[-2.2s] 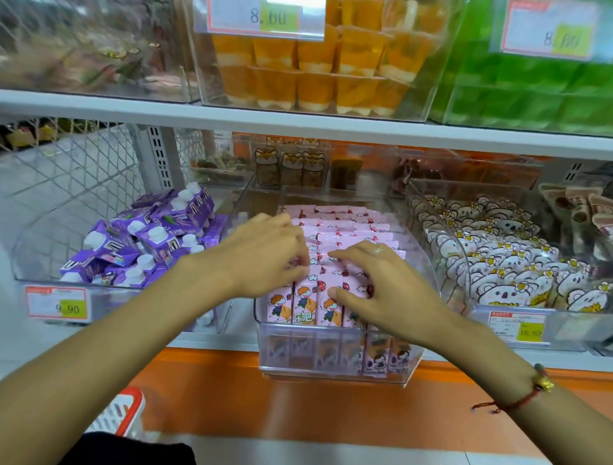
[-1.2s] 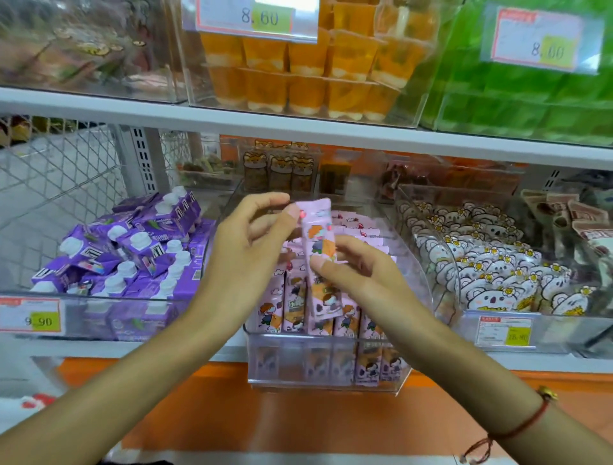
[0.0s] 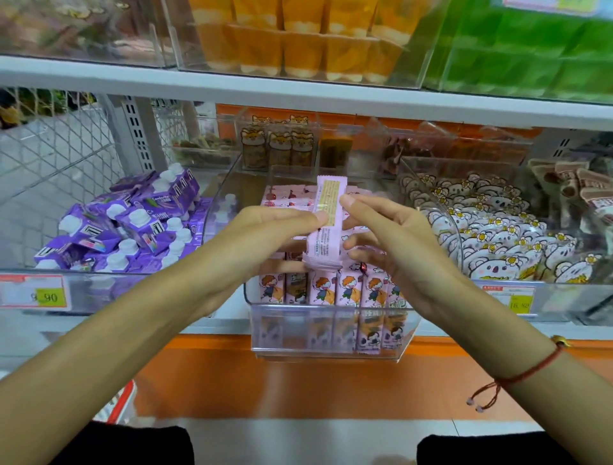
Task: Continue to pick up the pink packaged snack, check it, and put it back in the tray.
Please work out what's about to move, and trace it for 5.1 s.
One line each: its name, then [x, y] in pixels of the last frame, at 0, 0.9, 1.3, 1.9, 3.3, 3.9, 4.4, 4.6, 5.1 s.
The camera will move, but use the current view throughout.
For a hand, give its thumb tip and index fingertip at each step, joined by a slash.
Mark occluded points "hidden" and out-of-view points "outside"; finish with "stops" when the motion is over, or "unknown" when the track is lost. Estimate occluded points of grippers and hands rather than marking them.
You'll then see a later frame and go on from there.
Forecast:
pink cartoon snack packet: [327, 222] [337, 198] [326, 203] [340, 200] [295, 207] [299, 280] stops
pink cartoon snack packet: hidden hidden hidden hidden hidden hidden hidden [317, 191] [318, 176]
left hand: [330, 218]/[343, 222] [340, 233]/[320, 163] [345, 216]/[328, 193] [339, 200]/[319, 163] [300, 202]/[296, 171] [301, 261]/[313, 233] [265, 218]/[256, 170] [266, 233]/[264, 200] [271, 235]/[266, 211]
right hand: [341, 199]/[335, 197] [360, 187]/[337, 201] [354, 196]/[345, 207] [337, 215]/[344, 152] [311, 266]/[315, 217] [319, 275]/[317, 235] [323, 217]/[321, 189] [320, 191]/[320, 188] [323, 162]/[322, 163]

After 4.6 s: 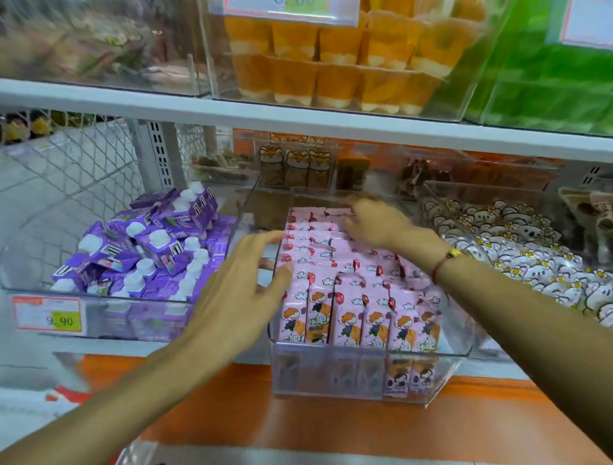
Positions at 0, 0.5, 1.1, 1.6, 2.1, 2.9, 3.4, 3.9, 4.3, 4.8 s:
pink cartoon snack packet: [339, 215] [339, 200] [357, 252] [363, 241] [356, 236] [347, 253] [353, 243] [351, 234] [322, 196] [327, 197]
left hand: [291, 263]/[290, 227] [296, 265]/[292, 240] [361, 271]/[355, 239] [372, 271]/[358, 231] [360, 266]/[349, 227] [339, 229]/[346, 242] [323, 216]/[318, 199] [331, 221]/[321, 202] [303, 197]/[294, 181] [325, 192]/[323, 178]
right hand: [342, 216]/[342, 212] [345, 185]/[344, 186] [397, 224]/[395, 224] [379, 231]/[365, 223] [374, 250]/[378, 222] [369, 254]/[357, 240] [363, 281]/[340, 253] [376, 251]/[359, 238] [354, 282]/[358, 245] [349, 289]/[344, 260]

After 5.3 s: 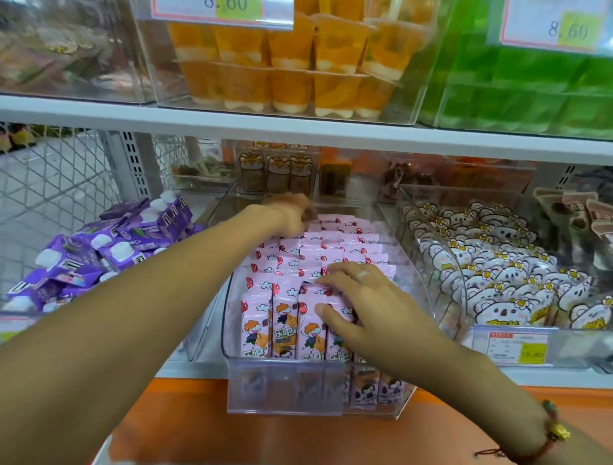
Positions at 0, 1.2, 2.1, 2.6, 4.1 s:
pink cartoon snack packet: hidden [301, 247] [332, 254] [335, 261] [331, 250]
left hand: [306, 221]/[314, 212] [264, 212]/[278, 211] [328, 279]/[318, 246] [335, 281]/[339, 251] [318, 259]/[323, 242]
right hand: [313, 299]/[309, 270] [315, 267]/[326, 228] [339, 248]/[322, 230] [341, 240]/[336, 235] [330, 268]/[331, 243]

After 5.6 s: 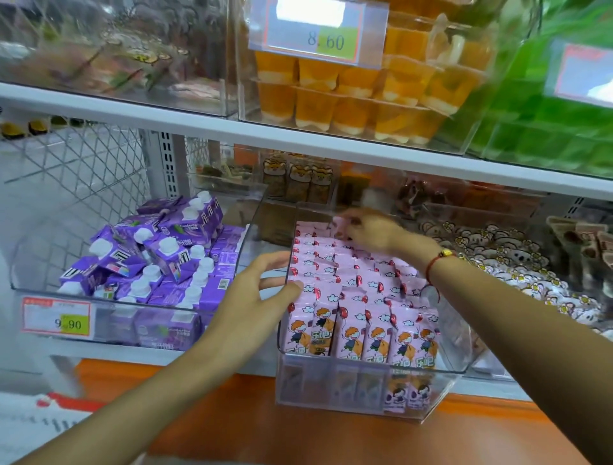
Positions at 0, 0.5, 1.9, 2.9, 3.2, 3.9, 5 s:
pink cartoon snack packet: hidden hidden [377, 270] [371, 264] [373, 275] [373, 279] [307, 205]
left hand: [300, 275]/[299, 249] [299, 277]/[297, 248] [382, 306]/[365, 265] [385, 287]/[375, 256] [382, 291]/[381, 255] [392, 272]/[367, 254] [305, 204]/[309, 195]
right hand: [339, 225]/[336, 222] [342, 236]/[344, 240] [390, 259]/[373, 243] [381, 268]/[373, 249] [371, 276]/[382, 270] [388, 268]/[370, 254] [357, 265]/[360, 237]

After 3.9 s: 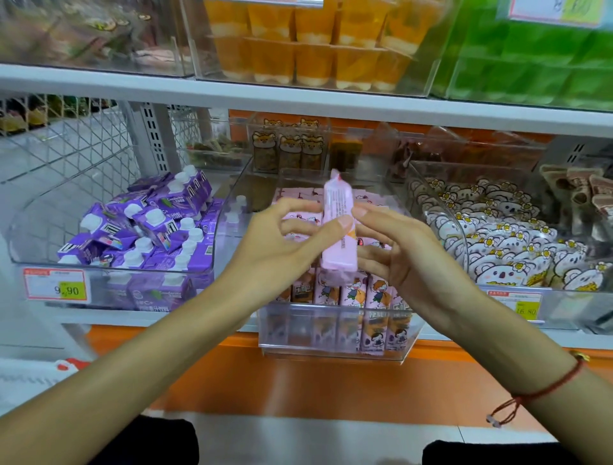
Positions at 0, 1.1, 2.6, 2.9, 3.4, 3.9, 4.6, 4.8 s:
pink cartoon snack packet: [338, 228] [272, 161] [321, 182] [332, 193] hidden hidden hidden hidden
pink cartoon snack packet: hidden hidden hidden hidden hidden [325, 198] [322, 206] [353, 208]
left hand: [349, 217]/[332, 205] [270, 160]/[272, 150] [322, 176]/[321, 161] [334, 192]/[335, 174] [328, 208]/[323, 212] [322, 170]/[320, 171] [301, 170]/[307, 173] [311, 188]/[314, 177]
right hand: [350, 216]/[338, 206] [336, 224]/[341, 196] [323, 226]/[325, 209] [323, 229]/[322, 212] [332, 265]/[325, 233] [335, 277]/[324, 248] [320, 232]/[313, 198] [340, 218]/[341, 202]

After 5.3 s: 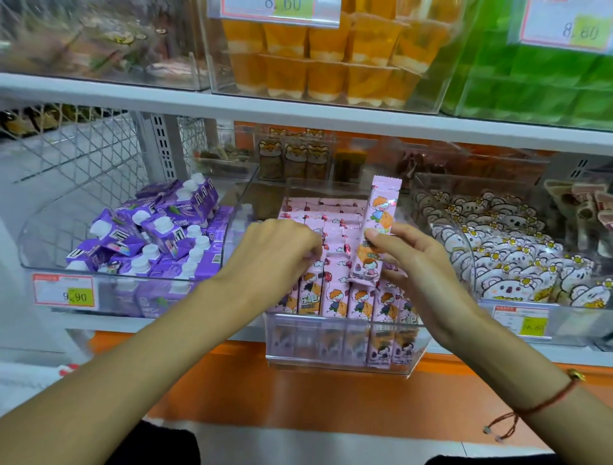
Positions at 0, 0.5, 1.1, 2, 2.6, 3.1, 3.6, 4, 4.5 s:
pink cartoon snack packet: [375, 231] [375, 225] [358, 231] [358, 225] [354, 220] [353, 220] [322, 206] [331, 205] [335, 222]
left hand: [312, 246]/[322, 244] [376, 268]/[354, 235] [359, 256]/[358, 221] [348, 250]/[357, 215] [348, 244]/[334, 169] [341, 217]/[334, 199] [325, 208]/[315, 187] [341, 202]/[345, 177] [338, 218]/[339, 223]
right hand: [365, 231]/[363, 225] [365, 236]/[360, 232] [369, 227]/[369, 216] [361, 251]/[361, 205] [375, 235]/[367, 222] [387, 219]/[386, 201] [342, 282]/[334, 251] [343, 284]/[334, 255] [343, 294]/[331, 265]

